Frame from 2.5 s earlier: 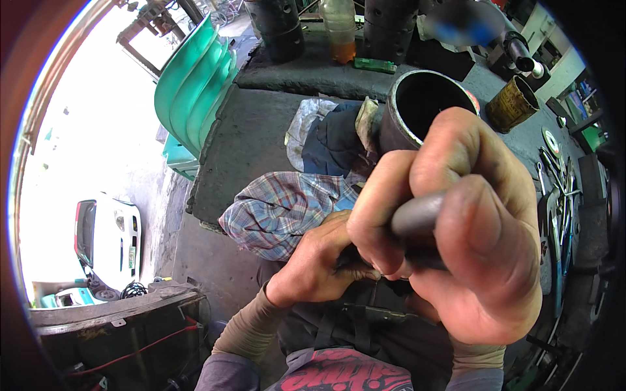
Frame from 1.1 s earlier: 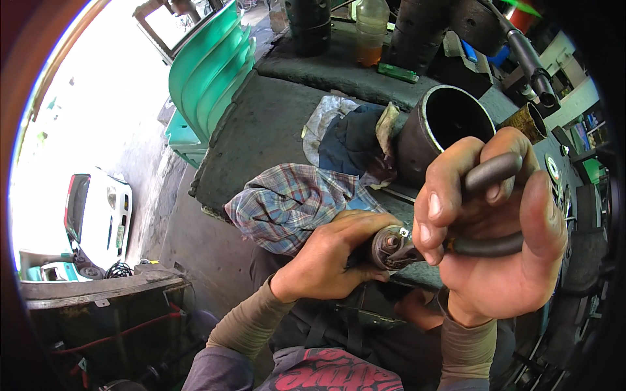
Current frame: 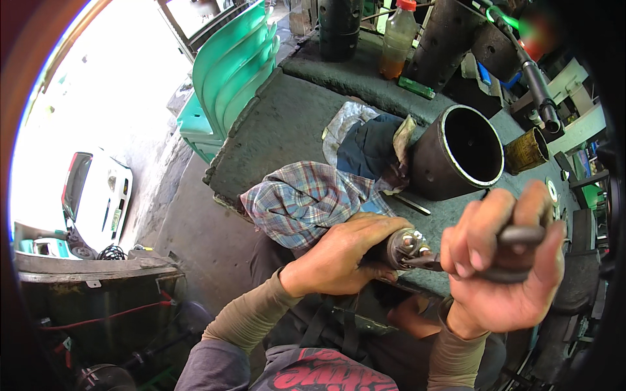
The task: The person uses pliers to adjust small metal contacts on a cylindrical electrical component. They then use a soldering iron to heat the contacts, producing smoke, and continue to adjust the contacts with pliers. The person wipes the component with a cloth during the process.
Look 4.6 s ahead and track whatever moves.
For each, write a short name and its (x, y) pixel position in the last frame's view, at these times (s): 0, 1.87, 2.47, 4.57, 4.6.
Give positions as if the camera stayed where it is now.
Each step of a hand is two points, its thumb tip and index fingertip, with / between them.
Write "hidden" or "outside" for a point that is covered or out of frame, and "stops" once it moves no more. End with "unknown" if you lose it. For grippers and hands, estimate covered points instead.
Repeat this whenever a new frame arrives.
cylindrical starter solenoid: (399, 248) (424, 230) (416, 274) (414, 289) (414, 289)
black-handled needle-nose pliers: (460, 259) hidden (469, 307) (455, 321) (455, 320)
left hand: (387, 279)/(408, 223) (416, 256)/(415, 209) (414, 276)/(434, 255) (417, 286)/(431, 267) (416, 284)/(431, 267)

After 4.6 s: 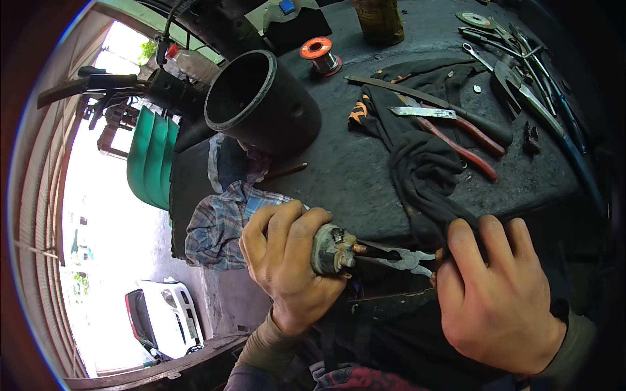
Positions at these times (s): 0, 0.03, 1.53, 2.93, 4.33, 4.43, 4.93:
cylindrical starter solenoid: (330, 250) (329, 250) (321, 238) (309, 208) (286, 219) (290, 221) (301, 225)
black-handled needle-nose pliers: (415, 261) (414, 260) (402, 251) (376, 215) (363, 199) (357, 201) (361, 212)
left hand: (344, 243)/(323, 217) (342, 242)/(322, 217) (329, 235)/(315, 208) (310, 221)/(306, 191) (318, 224)/(281, 198) (323, 223)/(283, 203) (322, 228)/(285, 207)
right hand: (454, 271)/(467, 268) (453, 270)/(466, 268) (441, 273)/(436, 232) (426, 223)/(417, 175) (402, 228)/(398, 196) (396, 226)/(394, 194) (400, 228)/(407, 198)

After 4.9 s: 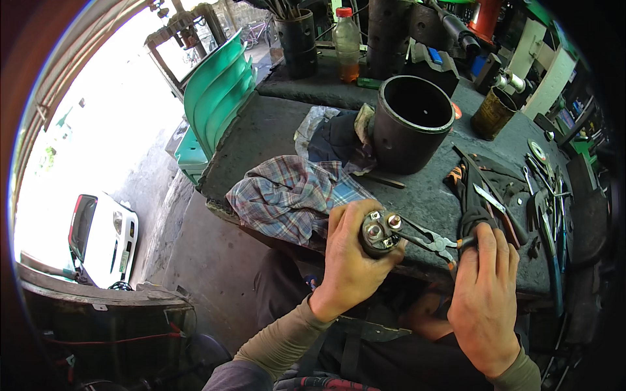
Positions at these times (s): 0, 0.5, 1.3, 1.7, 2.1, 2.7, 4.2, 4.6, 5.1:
cylindrical starter solenoid: (379, 233) (375, 240) (377, 234) (380, 218) (386, 216) (386, 216) (386, 216) (408, 218) (415, 223)
black-handled needle-nose pliers: (440, 244) (440, 254) (443, 240) (441, 209) (474, 233) (496, 226) (513, 224) (519, 218) (525, 203)
left hand: (392, 243)/(381, 212) (386, 254)/(383, 217) (391, 253)/(386, 215) (390, 249)/(398, 206) (390, 231)/(393, 166) (480, 244)/(482, 210) (366, 269)/(362, 159) (421, 248)/(406, 193) outside
right hand: (464, 266)/(475, 248) (466, 271)/(479, 253) (468, 248)/(478, 241) (464, 211)/(471, 204) (488, 233)/(499, 223) unknown

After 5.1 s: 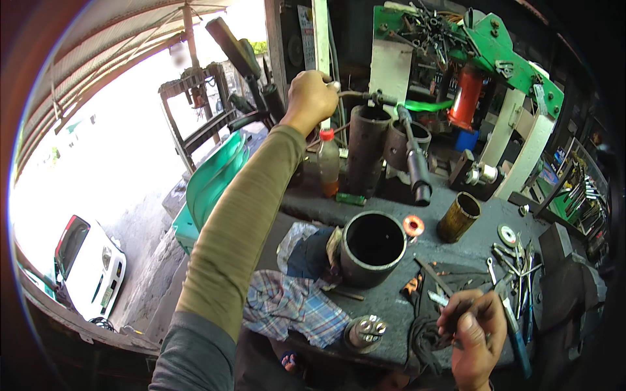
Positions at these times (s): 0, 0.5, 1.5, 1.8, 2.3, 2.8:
cylindrical starter solenoid: (364, 333) (364, 333) (364, 333) (364, 333) (364, 333) (379, 327)
black-handled needle-nose pliers: (452, 327) (471, 318) (458, 323) (459, 319) (457, 322) (425, 323)
black gas torch: (418, 171) (418, 171) (432, 178) (418, 166) (412, 173) (404, 182)
left hand: (344, 84)/(334, 82) (331, 96)/(325, 93) (450, 195)/(433, 156) (425, 190)/(425, 160) (422, 189)/(405, 158) (386, 352)/(376, 303)
right hand: (473, 313)/(474, 317) (476, 313)/(474, 316) (459, 316)/(458, 314) (464, 308)/(465, 313) (473, 301)/(476, 313) (487, 302)/(478, 273)

